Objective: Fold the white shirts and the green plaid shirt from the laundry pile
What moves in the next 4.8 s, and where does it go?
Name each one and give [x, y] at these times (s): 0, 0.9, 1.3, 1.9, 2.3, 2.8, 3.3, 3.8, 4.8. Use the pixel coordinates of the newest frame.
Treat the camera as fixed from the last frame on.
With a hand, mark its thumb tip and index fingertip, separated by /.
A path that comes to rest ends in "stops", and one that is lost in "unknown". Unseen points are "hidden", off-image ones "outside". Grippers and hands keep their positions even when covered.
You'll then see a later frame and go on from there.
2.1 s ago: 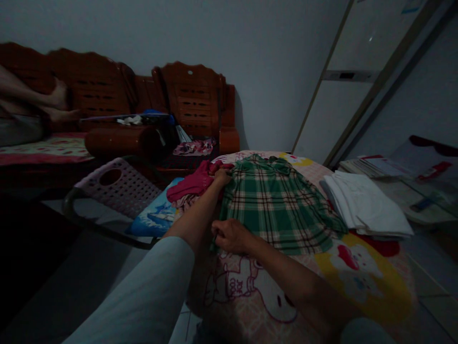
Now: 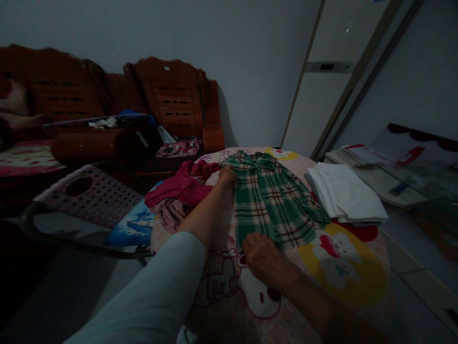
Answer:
green plaid shirt: [273, 200] [257, 206] [249, 209] [250, 212] [250, 211] [254, 212] [255, 213] [256, 212] [257, 216]
left hand: [236, 177]/[233, 168] [221, 179]/[223, 167] [216, 181]/[220, 171] [259, 183]/[262, 176] [263, 197]/[268, 193] [267, 199]/[270, 198] [267, 199]/[271, 198] [271, 204]/[276, 200] [258, 194]/[265, 190]
right hand: [250, 252]/[247, 253] [227, 261]/[224, 265] [207, 274]/[206, 276] [297, 222]/[290, 218] [309, 230]/[300, 223] [330, 233]/[329, 228] [337, 231]/[335, 225] [343, 233]/[341, 228] [284, 188]/[283, 189]

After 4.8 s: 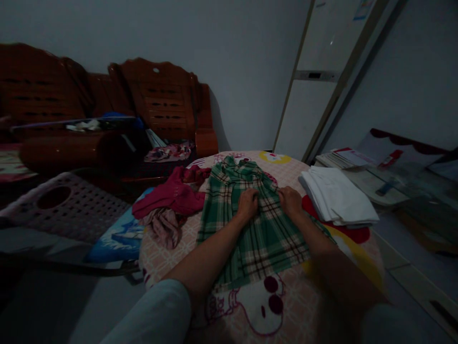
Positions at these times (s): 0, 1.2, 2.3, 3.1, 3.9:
right hand: [280, 193]/[279, 194] [279, 174]/[279, 174] [272, 160]/[270, 155] [257, 174]/[256, 170] [259, 170]/[258, 165]

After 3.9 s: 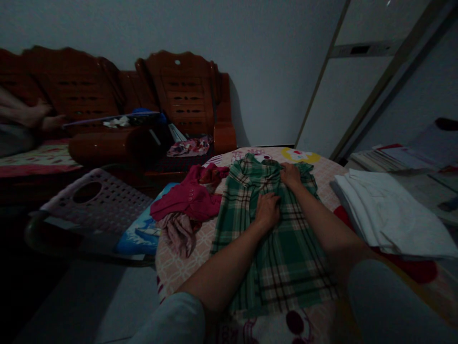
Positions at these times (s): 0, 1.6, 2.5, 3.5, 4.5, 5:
green plaid shirt: [276, 231] [276, 220] [273, 221] [274, 225] [273, 220] [272, 218]
left hand: [276, 207]/[281, 199] [240, 173]/[232, 167] [233, 167]/[229, 162] [286, 240]/[290, 238] [303, 259]/[310, 262] [305, 274]/[317, 262]
right hand: [282, 171]/[280, 165] [254, 315]/[240, 292] [257, 321]/[238, 296] [335, 240]/[324, 238] [379, 254]/[372, 252] [391, 264]/[380, 260]

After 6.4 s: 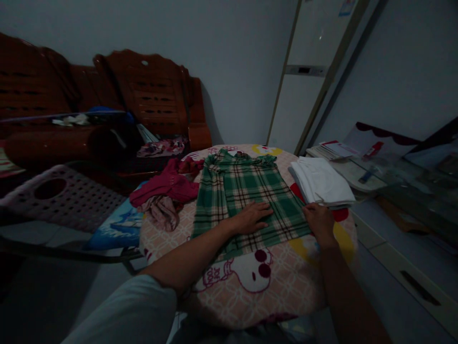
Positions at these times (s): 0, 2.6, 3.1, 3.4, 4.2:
green plaid shirt: [245, 199] [232, 200] [238, 201] [238, 200] [236, 204]
left hand: [268, 227]/[273, 213] [272, 166]/[273, 166] [244, 168]/[246, 161] [237, 170]/[242, 163] [232, 176]/[235, 168]
right hand: [306, 208]/[306, 210] [264, 231]/[256, 225] [263, 231]/[252, 225] [259, 238]/[247, 232] [284, 229]/[281, 221]

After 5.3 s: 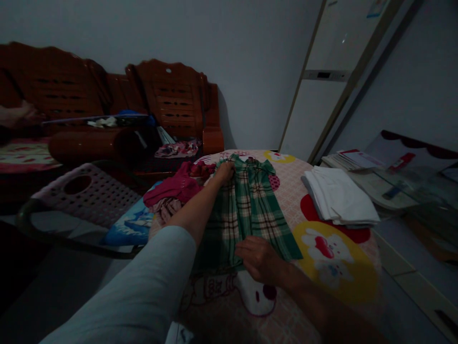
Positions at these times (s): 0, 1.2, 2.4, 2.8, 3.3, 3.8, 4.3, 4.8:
green plaid shirt: [245, 210] [246, 209] [246, 191] [243, 187] [252, 195] [266, 231] [265, 235] [263, 239]
left hand: [231, 172]/[235, 171] [241, 219]/[243, 223] [225, 194]/[238, 195] [228, 217]/[236, 210] [233, 221]/[247, 224] [250, 248]/[262, 250] [234, 175]/[228, 170] [225, 173]/[228, 172]
right hand: [244, 260]/[235, 262] [280, 242]/[272, 238] [271, 192]/[265, 188] [273, 212]/[263, 205] [290, 218]/[286, 223] unknown

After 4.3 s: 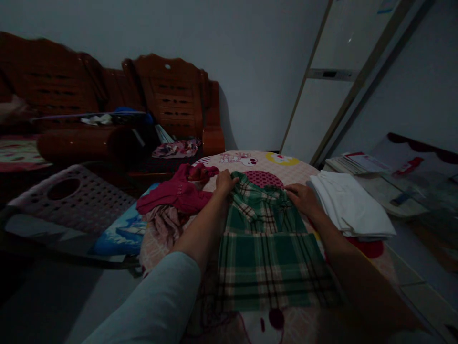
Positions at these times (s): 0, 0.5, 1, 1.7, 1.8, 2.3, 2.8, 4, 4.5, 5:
left hand: [236, 179]/[229, 173] [227, 177]/[229, 175] [233, 180]/[237, 175] [233, 175]/[235, 172] [233, 175]/[235, 173] [232, 175]/[235, 174] [232, 175]/[235, 174] [233, 173]/[235, 168] [231, 176]/[233, 168] [263, 192]/[269, 186]
right hand: [286, 192]/[281, 190] [283, 185]/[281, 187] [283, 196]/[276, 195] [280, 188]/[280, 189] [279, 191]/[280, 193] [296, 193]/[288, 194] [280, 190]/[282, 192] [276, 177]/[273, 172] [275, 181]/[270, 178] [289, 199]/[285, 196]

